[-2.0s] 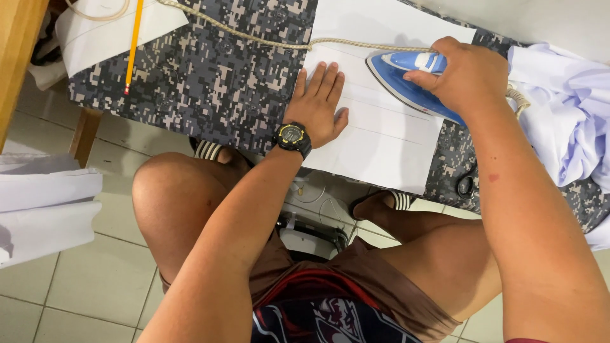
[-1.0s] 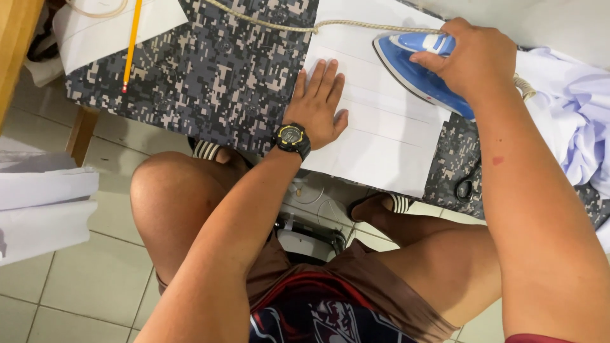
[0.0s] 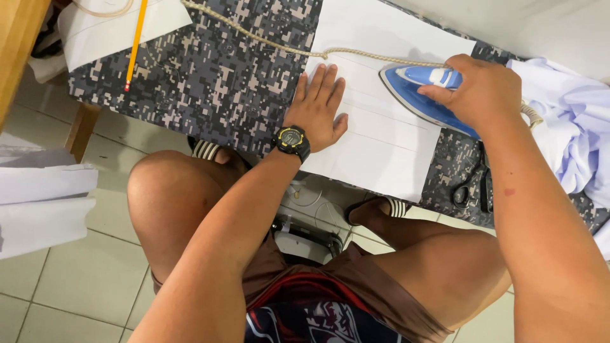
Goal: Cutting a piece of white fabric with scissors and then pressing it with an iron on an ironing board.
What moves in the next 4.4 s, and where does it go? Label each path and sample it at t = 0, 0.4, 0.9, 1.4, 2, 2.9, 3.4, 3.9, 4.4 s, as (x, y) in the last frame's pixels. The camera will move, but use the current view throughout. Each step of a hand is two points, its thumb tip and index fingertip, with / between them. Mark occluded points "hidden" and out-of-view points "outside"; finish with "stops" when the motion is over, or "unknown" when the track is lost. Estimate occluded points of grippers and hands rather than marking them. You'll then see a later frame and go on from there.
blue and white clothes iron: (434, 96) (411, 90) (378, 76) (357, 65) (427, 88) (421, 139) (400, 132) (363, 124) (333, 111)
left hand: (345, 115)/(342, 79) (346, 115)/(342, 80) (345, 114)/(339, 94) (341, 111)/(340, 94) (378, 179)/(380, 137) (365, 173)/(362, 133) (323, 151)/(319, 119) (287, 117)/(277, 90) (276, 110)/(263, 82)
right hand: (423, 87)/(449, 70) (398, 81)/(426, 62) (365, 69)/(393, 46) (342, 59)/(369, 36) (417, 75)/(450, 49) (411, 133)/(434, 112) (391, 129)/(414, 111) (353, 122)/(376, 103) (316, 108)/(344, 92)

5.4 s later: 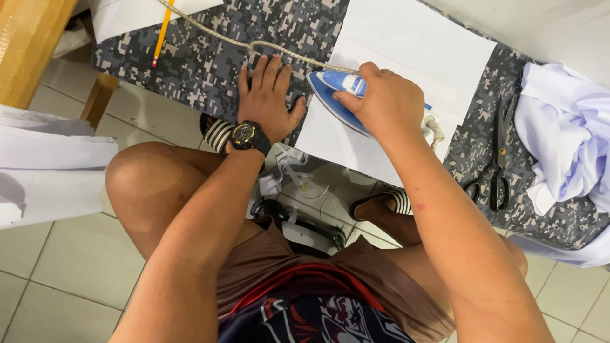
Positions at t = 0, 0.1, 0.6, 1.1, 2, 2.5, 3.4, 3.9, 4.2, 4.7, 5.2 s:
blue and white clothes iron: (352, 98) (351, 98) (352, 98) (352, 98) (351, 98) (369, 107) (348, 106) (395, 122) (402, 124) (398, 117) (422, 129)
left hand: (302, 99)/(289, 66) (302, 98)/(289, 66) (302, 98)/(289, 66) (302, 98)/(289, 65) (312, 105)/(290, 65) (312, 105)/(290, 66) (309, 105)/(287, 67) (325, 117)/(329, 87) stops
right hand: (337, 92)/(364, 79) (337, 92)/(364, 79) (336, 93)/(364, 78) (336, 93)/(366, 79) (337, 92)/(365, 78) (354, 102)/(380, 86) (332, 100)/(359, 86) (383, 119)/(409, 102) (390, 120)/(417, 104) (386, 109)/(413, 93) (410, 123)/(436, 107)

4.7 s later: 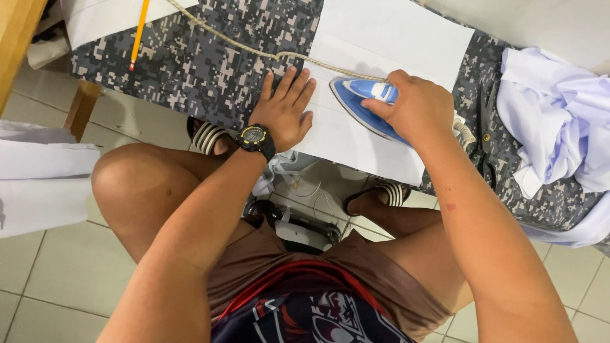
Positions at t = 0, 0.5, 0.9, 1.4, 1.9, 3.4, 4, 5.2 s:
blue and white clothes iron: (378, 108) (403, 119) (429, 129) (434, 130) (409, 124) (336, 101) stops
left hand: (311, 112)/(315, 81) (311, 112)/(314, 81) (311, 113)/(314, 80) (311, 114)/(308, 83) (310, 115)/(306, 86) (293, 112)/(281, 77) stops
right hand: (366, 100)/(393, 83) (391, 113)/(416, 96) (418, 123)/(440, 107) (422, 123)/(445, 108) (397, 118)/(421, 103) (318, 99)/(346, 81) stops

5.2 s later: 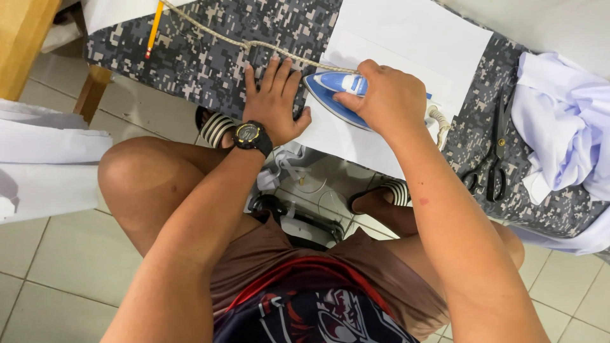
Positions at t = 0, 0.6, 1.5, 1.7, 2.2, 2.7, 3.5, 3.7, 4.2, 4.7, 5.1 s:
blue and white clothes iron: (353, 98) (344, 95) (387, 111) (400, 116) (420, 122) (438, 127) (408, 111) (395, 107) (357, 97) (348, 92) (340, 88)
right hand: (336, 94)/(363, 79) (328, 90)/(355, 74) (375, 106)/(400, 90) (388, 108)/(415, 96) (409, 114)/(436, 104) (430, 117)/(455, 104) (396, 103)/(423, 93) (384, 100)/(410, 85) (344, 90)/(373, 75) (334, 85)/(365, 75) (327, 80)/(359, 70)

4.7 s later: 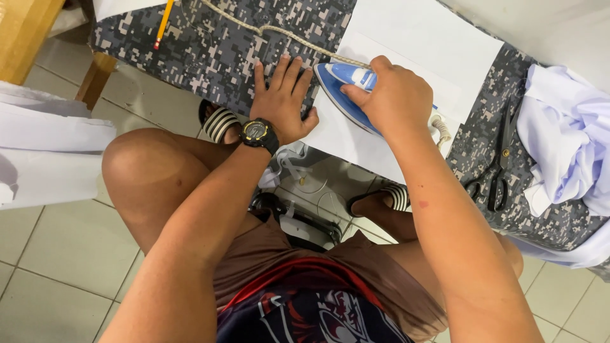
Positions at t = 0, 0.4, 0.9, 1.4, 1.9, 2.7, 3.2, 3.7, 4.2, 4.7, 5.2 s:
blue and white clothes iron: (358, 94) (351, 90) (351, 89) (351, 89) (351, 89) (347, 87) (378, 106) (417, 129) (427, 122) (448, 138) (438, 127)
left hand: (314, 110)/(310, 70) (313, 109)/(307, 69) (313, 109)/(306, 71) (314, 108)/(307, 73) (313, 108)/(306, 73) (312, 108)/(303, 79) (314, 103)/(304, 81) (356, 133)/(363, 96) (365, 141)/(369, 101) (365, 142)/(372, 106) (351, 125)/(349, 98)
right hand: (345, 86)/(377, 77) (338, 80)/(371, 72) (339, 80)/(371, 73) (339, 81)/(370, 72) (339, 81)/(371, 73) (334, 77)/(367, 69) (364, 99)/(393, 89) (410, 122)/(435, 110) (421, 112)/(448, 99) (440, 131)/(464, 115) (426, 119)/(451, 107)

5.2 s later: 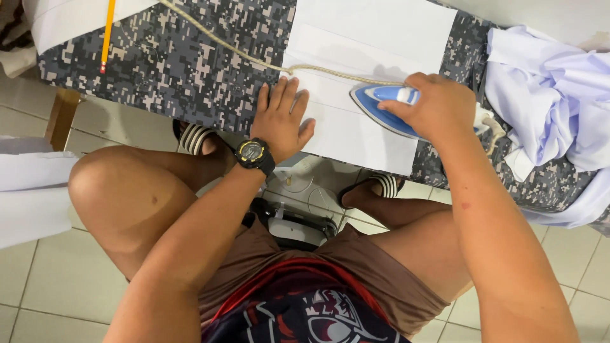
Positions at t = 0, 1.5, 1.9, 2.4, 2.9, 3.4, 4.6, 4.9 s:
blue and white clothes iron: (398, 108) (348, 98) (327, 94) (312, 88) (310, 86) (314, 96) (379, 109) (386, 111)
left hand: (313, 120)/(306, 92) (253, 85)/(238, 63) (256, 87)/(238, 63) (256, 86)/(238, 63) (267, 91)/(241, 63) (266, 90)/(240, 63) (331, 122)/(325, 89) (331, 123)/(324, 89)
right hand: (384, 102)/(408, 86) (329, 95)/(355, 76) (307, 89)/(335, 71) (290, 81)/(322, 67) (290, 79)/(323, 68) (296, 90)/(328, 77) (365, 103)/(393, 87) (374, 106)/(400, 89)

